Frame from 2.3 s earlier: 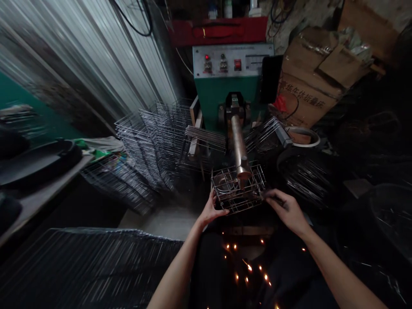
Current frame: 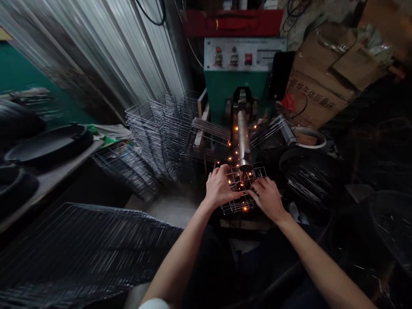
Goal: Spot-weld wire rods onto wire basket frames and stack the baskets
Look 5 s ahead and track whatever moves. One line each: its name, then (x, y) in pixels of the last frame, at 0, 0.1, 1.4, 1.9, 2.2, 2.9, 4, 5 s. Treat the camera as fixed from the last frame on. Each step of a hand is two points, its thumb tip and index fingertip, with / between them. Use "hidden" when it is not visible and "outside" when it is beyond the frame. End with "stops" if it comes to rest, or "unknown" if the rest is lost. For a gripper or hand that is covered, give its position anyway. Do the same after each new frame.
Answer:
welded wire basket: (243, 191) (243, 191) (243, 219) (249, 205) (250, 199) (245, 191) (238, 182) (242, 220)
left hand: (241, 192)/(230, 169) (241, 191)/(229, 168) (237, 227)/(232, 186) (242, 217)/(235, 186) (244, 212)/(234, 185) (240, 199)/(232, 172) (224, 203)/(212, 178) (236, 231)/(231, 190)
right hand: (248, 188)/(250, 189) (249, 187)/(251, 188) (257, 225)/(252, 224) (256, 216)/(245, 209) (259, 211)/(246, 205) (251, 195)/(248, 195) (272, 194)/(276, 188) (244, 228)/(240, 226)

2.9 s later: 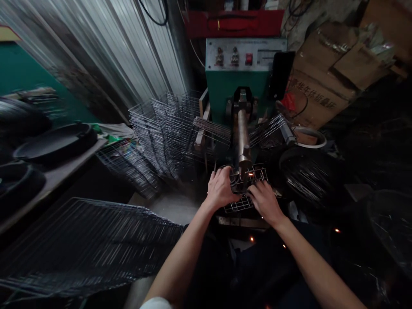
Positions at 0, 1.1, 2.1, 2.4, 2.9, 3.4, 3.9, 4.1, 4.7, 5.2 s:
welded wire basket: (245, 189) (238, 180) (241, 216) (249, 205) (249, 196) (246, 192) (242, 185) (242, 182) (241, 179) (244, 177)
left hand: (240, 196)/(232, 170) (225, 201)/(213, 176) (235, 227)/(232, 188) (237, 219)/(234, 180) (240, 210)/(236, 170) (239, 200)/(234, 163) (238, 188)/(232, 153) (237, 184)/(232, 151) (223, 163)/(223, 159) (222, 156)/(226, 147)
right hand: (250, 192)/(247, 193) (271, 192)/(275, 186) (244, 224)/(239, 222) (253, 219)/(242, 211) (255, 206)/(244, 201) (251, 196)/(246, 193) (250, 182)/(251, 183) (250, 179)/(250, 180) (261, 157)/(259, 156) (254, 154)/(259, 157)

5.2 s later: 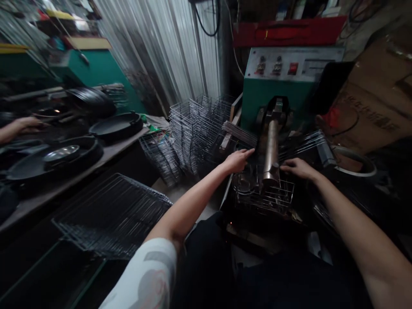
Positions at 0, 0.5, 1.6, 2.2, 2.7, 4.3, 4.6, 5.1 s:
welded wire basket: (264, 191) (277, 198) (258, 222) (202, 220) (107, 197) (108, 207) stops
wire grid frame: hidden hidden hidden (268, 234) (254, 245) (252, 273) (256, 264) (256, 264)
bent wire rod: hidden hidden hidden hidden hidden (221, 137) (229, 145) (214, 220)
left hand: (244, 164)/(251, 155) (256, 193)/(257, 198) (254, 225)/(243, 212) (197, 247)/(187, 206) (115, 212)/(105, 194) (219, 138)/(218, 137) (228, 141)/(228, 140) (209, 219)/(207, 216)
right hand: (280, 168)/(284, 172) (302, 189)/(299, 190) (289, 230)/(283, 230) (288, 240)/(290, 244) (279, 254)/(276, 244) (274, 233)/(278, 234) (337, 163)/(340, 157) (340, 155)/(336, 154)

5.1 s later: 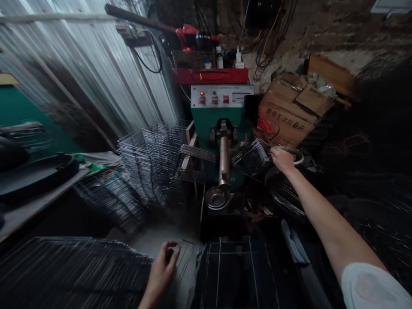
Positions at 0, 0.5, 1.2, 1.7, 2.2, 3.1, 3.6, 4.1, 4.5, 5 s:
wire grid frame: (235, 273) (250, 304) (250, 305) (249, 301) (249, 302) (239, 283) (245, 294) (253, 307) (250, 296) (250, 295)
rectangular wire loop: (259, 154) (309, 221) outside outside outside hidden hidden outside (251, 304) (251, 302)
bent wire rod: (187, 247) (243, 264) hidden hidden hidden hidden hidden hidden hidden hidden
left hand: (181, 248)/(179, 246) (214, 275)/(216, 263) (213, 288)/(211, 264) (214, 292)/(212, 265) (214, 293)/(215, 265) outside/(215, 265) unknown
right hand: (272, 154)/(270, 154) (355, 204)/(345, 180) (282, 274)/(277, 250) (284, 300)/(278, 267) (284, 296)/(278, 266) unknown

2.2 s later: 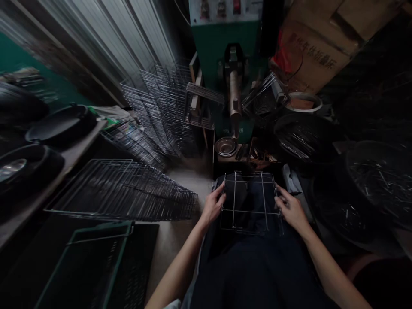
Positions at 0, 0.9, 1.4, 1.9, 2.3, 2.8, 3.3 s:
wire grid frame: (250, 202) (243, 191) (248, 194) (253, 198) (251, 196) (251, 196) (251, 199)
left hand: (226, 194)/(226, 181) (227, 229)/(225, 180) unknown

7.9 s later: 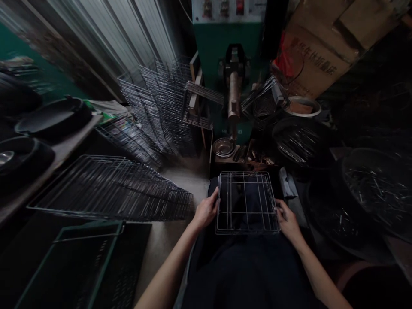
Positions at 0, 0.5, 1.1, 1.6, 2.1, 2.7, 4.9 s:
wire grid frame: (246, 202) (247, 200) (248, 214) (255, 229) (263, 195) (261, 183) hidden
rectangular wire loop: (247, 203) (247, 201) (248, 215) (255, 230) (263, 196) (261, 184) hidden
rectangular wire loop: (247, 204) (248, 203) (248, 217) (255, 232) (263, 197) (261, 184) hidden
short metal rods: hidden hidden hidden hidden hidden (354, 188) (362, 174)
left hand: (219, 200)/(219, 187) (219, 205)/(220, 189) (229, 188)/(232, 158) (259, 236)/(279, 183) (246, 196)/(264, 158) (254, 187)/(271, 165) unknown
right hand: (274, 207)/(270, 200) (276, 229)/(273, 203) (275, 242)/(275, 212) (278, 248)/(278, 224) (332, 215)/(326, 212) (339, 185)/(344, 188) (352, 175)/(357, 181)

